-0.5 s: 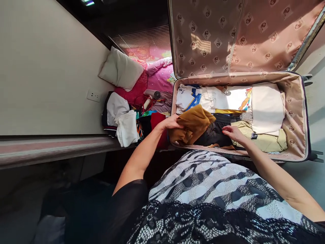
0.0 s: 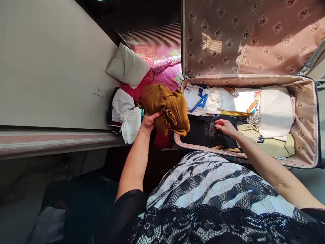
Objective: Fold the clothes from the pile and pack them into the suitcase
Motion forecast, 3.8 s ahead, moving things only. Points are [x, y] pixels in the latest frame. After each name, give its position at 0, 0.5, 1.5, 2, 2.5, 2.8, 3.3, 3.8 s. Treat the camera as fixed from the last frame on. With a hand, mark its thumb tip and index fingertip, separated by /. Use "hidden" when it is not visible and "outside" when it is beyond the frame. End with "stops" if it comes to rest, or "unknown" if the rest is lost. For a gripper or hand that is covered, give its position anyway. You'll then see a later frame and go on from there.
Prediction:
mustard brown garment: [167, 108] [197, 98] [195, 98] [195, 98] [203, 109] [203, 109] [203, 109] [198, 102]
white shirt with colorful print: [243, 101] [243, 101] [219, 102] [220, 105] [193, 100] [193, 98] [191, 98] [188, 96]
left hand: [161, 113]/[160, 104] [195, 97]/[193, 87] [197, 106]/[192, 95] [198, 103]/[193, 95] unknown
right hand: [215, 126]/[214, 124] [210, 114]/[210, 113] [225, 116]/[221, 115] [220, 116]/[220, 119] [199, 84]/[202, 80] [219, 101]/[222, 101] [211, 108]/[212, 104] unknown

